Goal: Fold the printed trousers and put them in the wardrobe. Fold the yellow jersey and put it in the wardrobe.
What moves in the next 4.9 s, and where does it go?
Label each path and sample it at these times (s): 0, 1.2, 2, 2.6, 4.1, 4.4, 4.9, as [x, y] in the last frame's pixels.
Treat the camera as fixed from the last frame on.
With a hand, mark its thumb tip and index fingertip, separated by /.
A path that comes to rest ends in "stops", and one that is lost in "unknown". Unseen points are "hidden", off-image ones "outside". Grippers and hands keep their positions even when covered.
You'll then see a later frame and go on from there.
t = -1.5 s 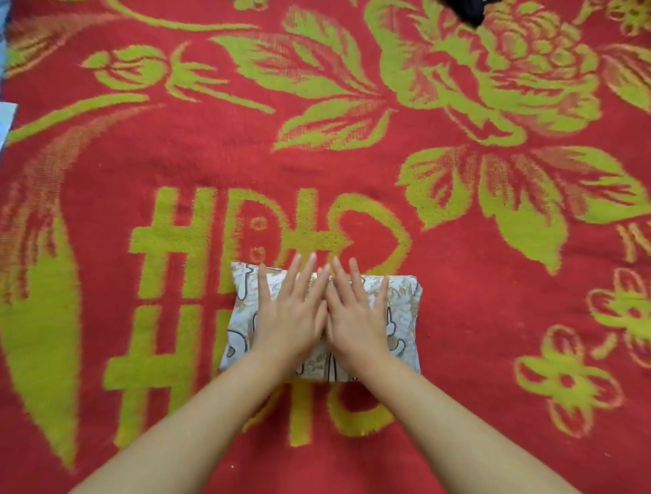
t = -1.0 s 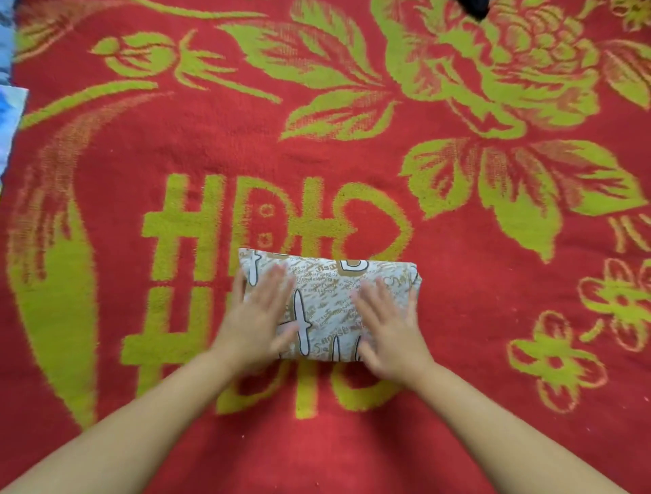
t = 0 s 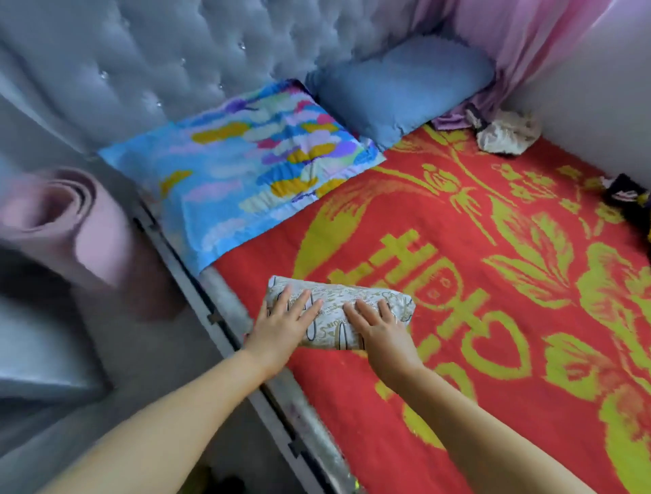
white printed trousers: [336, 314] outside outside outside hidden hidden hidden
left hand: [278, 329]/[317, 292] outside outside outside unknown
right hand: [376, 337]/[348, 298] outside outside outside unknown

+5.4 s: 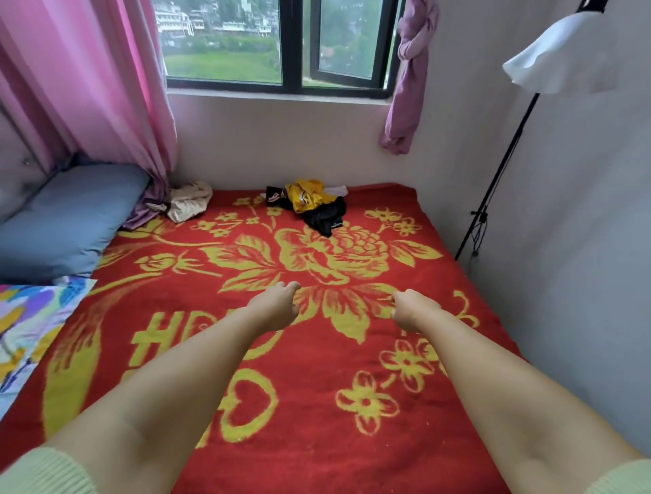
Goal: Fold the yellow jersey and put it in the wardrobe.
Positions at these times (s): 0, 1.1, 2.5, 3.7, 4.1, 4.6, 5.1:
yellow Lakers jersey: [308, 195] [308, 195] [308, 195] [304, 249] [314, 305] [315, 313] [292, 326]
black jersey with white sleeves: [322, 214] [322, 214] [322, 214] [328, 230] [356, 266] [298, 296] [298, 296]
left hand: [293, 302]/[297, 282] [317, 261]/[317, 254] [313, 224]/[316, 222] [305, 284]/[303, 287] [329, 360]/[329, 364] [328, 383]/[327, 367] [257, 352]/[249, 352]
right hand: [396, 306]/[395, 302] [350, 264]/[351, 260] [336, 260]/[338, 252] [340, 278]/[340, 277] [362, 339]/[362, 333] [328, 352]/[322, 326] [326, 325]/[324, 321]

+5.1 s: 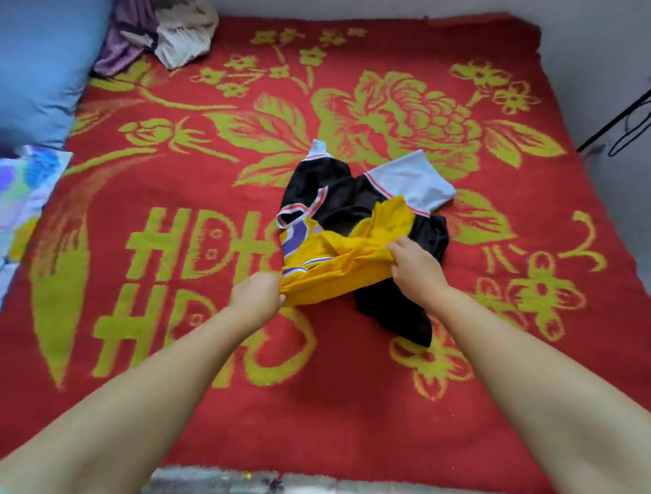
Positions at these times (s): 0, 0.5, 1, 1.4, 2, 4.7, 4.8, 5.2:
yellow Lakers jersey: [339, 257] [73, 340] outside [141, 91] [239, 15] hidden hidden outside
left hand: [283, 289]/[273, 285] [130, 134]/[130, 100] outside unknown
right hand: [392, 261]/[389, 253] [299, 218]/[308, 213] outside outside unknown

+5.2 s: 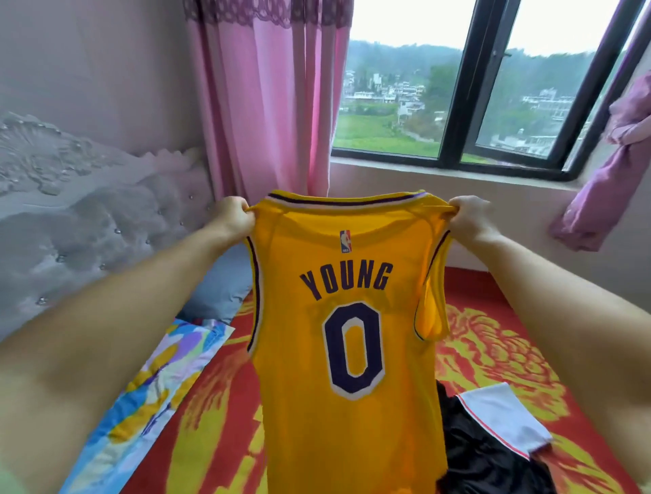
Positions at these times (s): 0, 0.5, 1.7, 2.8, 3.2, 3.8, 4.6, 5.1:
yellow Lakers jersey: [348, 341] [311, 261] [294, 440] [296, 407] [301, 422] [297, 453] [308, 441] [345, 442]
left hand: [250, 214]/[249, 225] [232, 210]/[231, 211] [237, 437]/[234, 437] [217, 449]/[219, 456] [198, 478]/[204, 491] outside [319, 487]/[312, 457] outside
right hand: [454, 216]/[444, 223] [428, 216]/[409, 207] [367, 424]/[357, 427] [374, 440]/[394, 446] [409, 455]/[407, 466] [243, 416]/[250, 411] [312, 374]/[318, 373] outside/[352, 483]

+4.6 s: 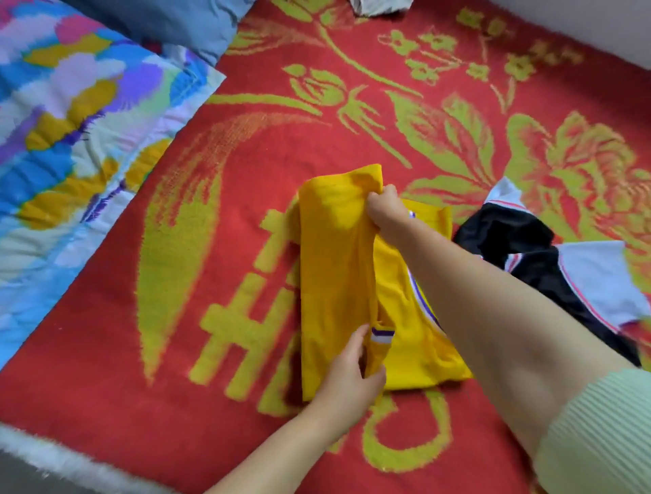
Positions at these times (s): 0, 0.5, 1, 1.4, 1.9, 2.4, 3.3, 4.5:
yellow Lakers jersey: [361, 290] [406, 293] [411, 291] [404, 300] [406, 312] [391, 361] [408, 344] [393, 329]
left hand: [384, 364]/[370, 318] [389, 425]/[395, 356] [367, 371]/[349, 324] [346, 425]/[350, 367] [335, 395]/[364, 369] [319, 432]/[313, 437] [338, 314]/[346, 311] [369, 347]/[358, 307]
right hand: [374, 194]/[380, 193] [432, 393]/[410, 341] [470, 370]/[433, 341] [451, 403]/[435, 355] [468, 374]/[436, 348] [449, 450]/[418, 417] [467, 326]/[459, 316] [425, 348]/[427, 315]

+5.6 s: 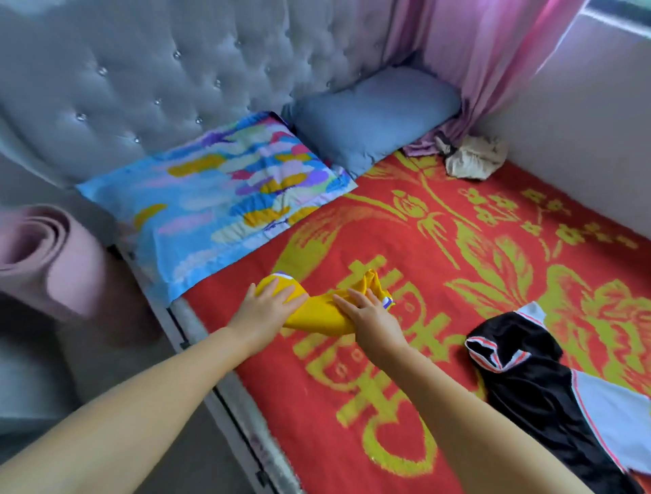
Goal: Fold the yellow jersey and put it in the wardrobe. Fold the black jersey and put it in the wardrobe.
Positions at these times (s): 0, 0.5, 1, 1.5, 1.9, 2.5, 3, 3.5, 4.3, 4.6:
yellow Lakers jersey: [321, 311] [28, 407] outside outside outside outside outside outside outside hidden
left hand: [274, 307]/[306, 288] outside unknown
right hand: [360, 322]/[334, 291] [21, 443]/outside outside outside outside outside outside outside outside unknown

